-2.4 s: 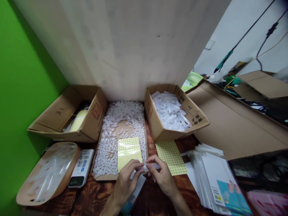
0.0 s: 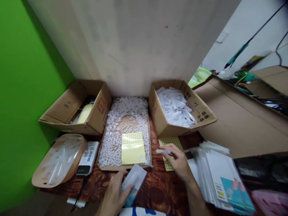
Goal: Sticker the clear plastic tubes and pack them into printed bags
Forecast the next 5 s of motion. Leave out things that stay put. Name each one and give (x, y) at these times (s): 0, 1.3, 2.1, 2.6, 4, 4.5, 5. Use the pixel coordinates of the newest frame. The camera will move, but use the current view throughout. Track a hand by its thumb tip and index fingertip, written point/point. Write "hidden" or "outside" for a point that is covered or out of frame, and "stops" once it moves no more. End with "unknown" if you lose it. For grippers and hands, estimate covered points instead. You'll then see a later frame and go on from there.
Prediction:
clear plastic tube: (163, 151) (155, 154) (149, 170) hidden hidden hidden hidden
white and teal printed bag: (133, 184) (142, 175) (143, 184) (142, 176) (146, 167) (146, 188) (146, 185)
white adhesive backing strip: hidden (153, 148) (162, 159) (154, 151) (153, 146) hidden hidden
left hand: (131, 183)/(130, 175) (139, 168)/(144, 164) (144, 181)/(149, 170) (141, 177)/(145, 163) (141, 159)/(147, 152) (146, 154)/(150, 154) (141, 151)/(142, 158)
right hand: (162, 151)/(160, 148) (166, 156)/(146, 157) (150, 168)/(145, 166) (160, 153)/(153, 156) (147, 149)/(142, 148) (144, 159)/(138, 161) (141, 159)/(136, 161)

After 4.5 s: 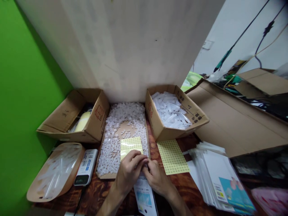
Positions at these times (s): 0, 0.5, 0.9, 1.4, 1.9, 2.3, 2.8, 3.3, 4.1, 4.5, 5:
white and teal printed bag: (145, 193) (145, 191) (143, 186) (146, 186) (147, 186) (148, 184) (150, 172) (140, 161) (145, 153) (147, 159) (146, 161)
white adhesive backing strip: hidden hidden hidden hidden hidden (72, 119) (55, 129) (57, 127) hidden hidden hidden
left hand: (144, 158)/(148, 158) (139, 156)/(141, 163) (136, 157)/(139, 157) (141, 159)/(145, 160) (139, 157)/(140, 162) (73, 116)/(74, 115) (89, 121)/(89, 118) (140, 157)/(141, 153) (136, 161)/(136, 165) (142, 175)/(141, 177) (141, 176)/(141, 180)
right hand: (143, 164)/(137, 167) (140, 165)/(135, 166) (141, 161)/(134, 158) (143, 164)/(141, 169) (142, 164)/(139, 167) (148, 159)/(140, 155) (156, 149)/(150, 145) (152, 154)/(148, 147) (157, 162)/(156, 165) (158, 174)/(158, 174) (157, 174)/(159, 178)

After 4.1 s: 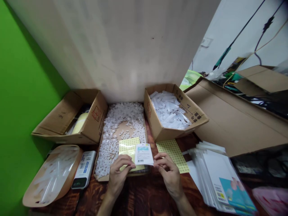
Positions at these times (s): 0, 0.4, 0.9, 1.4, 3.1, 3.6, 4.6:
white and teal printed bag: (144, 155) (146, 160) (145, 163) (145, 163) hidden hidden hidden
partly used yellow sticker sheet: (130, 154) (130, 154) (130, 154) (130, 154) (132, 155) (133, 160) (132, 156)
left hand: (134, 163)/(134, 167) (140, 178)/(139, 179) (140, 178)/(140, 182) (140, 176)/(140, 184) (132, 155)/(131, 150) (130, 153)/(133, 151) (134, 141)/(136, 144)
right hand: (155, 163)/(154, 167) (156, 175)/(157, 175) (156, 175)/(158, 179) (155, 175)/(157, 180) (223, 142)/(220, 143) (171, 118)/(168, 117) (145, 141)/(139, 139)

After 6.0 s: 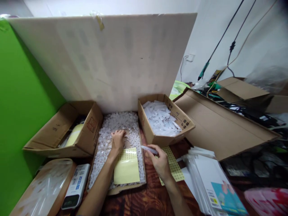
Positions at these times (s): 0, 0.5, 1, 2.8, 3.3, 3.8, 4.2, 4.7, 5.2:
clear plastic tube: (149, 150) (143, 153) (145, 155) (206, 166) (213, 170) (220, 175) (158, 159) (143, 162) hidden
white and teal printed bag: (217, 183) (217, 183) (217, 183) (217, 183) (218, 186) (199, 175) (141, 183) (133, 188) (121, 189)
white and teal printed bag: hidden hidden hidden hidden hidden (211, 204) (182, 174) stops
left hand: (126, 134)/(127, 134) (133, 151)/(133, 149) (139, 156)/(138, 149) (147, 172)/(148, 160) (150, 175)/(152, 165) (149, 173)/(154, 170) (138, 177)/(141, 180) (129, 175)/(130, 188) (117, 174)/(122, 184)
right hand: (148, 150)/(146, 147) (143, 154)/(142, 153) (144, 154)/(142, 157) (208, 164)/(210, 164) (216, 174)/(223, 178) (197, 166)/(203, 168) (160, 152)/(155, 152) (144, 154)/(150, 154) (139, 162)/(131, 174)

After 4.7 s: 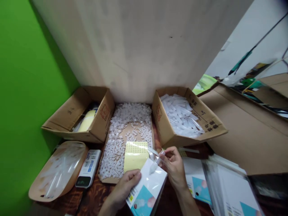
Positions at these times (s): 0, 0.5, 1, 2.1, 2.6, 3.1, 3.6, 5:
clear plastic tube: (158, 161) hidden hidden (139, 157) (167, 157) (171, 155) (157, 174) hidden
white and teal printed bag: (147, 188) (135, 186) (139, 163) (139, 163) (142, 167) (142, 173) (148, 189) (145, 173)
translucent plastic stick: hidden hidden (30, 198) (35, 207) stops
left hand: (142, 173)/(142, 184) (130, 169)/(134, 178) (68, 158)/(69, 161) (133, 153)/(135, 151) (137, 163)/(132, 160) (141, 172)/(137, 165) (145, 188)/(144, 167) (145, 164)/(141, 156)
right hand: (161, 153)/(165, 154) (156, 163)/(144, 171) (154, 151)/(154, 145) (138, 160)/(137, 148) (167, 156)/(172, 153) (171, 156)/(176, 151) (164, 170)/(157, 176) (157, 162)/(156, 159)

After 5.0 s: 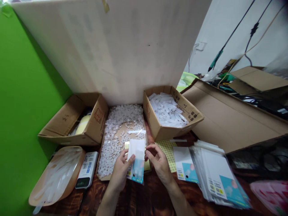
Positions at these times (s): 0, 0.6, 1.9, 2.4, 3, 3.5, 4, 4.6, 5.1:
clear plastic tube: hidden hidden (146, 181) (156, 143) (153, 148) (151, 151) (154, 149) (153, 147) (169, 143)
white and teal printed bag: (136, 160) (137, 162) (136, 184) (125, 159) (128, 147) (128, 147) (128, 147) (129, 150) (137, 161)
left hand: (137, 155)/(134, 150) (138, 159)/(134, 152) (138, 182)/(140, 170) (126, 155)/(124, 149) (131, 145)/(139, 141) (152, 151)/(152, 150) (142, 149)/(145, 146) (124, 159)/(121, 152) (131, 168)/(128, 161)
right hand: (147, 151)/(146, 150) (152, 150)/(152, 150) (144, 187)/(140, 181) (165, 142)/(164, 141) (166, 146)/(163, 145) (160, 151)/(160, 150) (164, 149)/(162, 148) (164, 146)/(162, 143) (178, 146)/(177, 141)

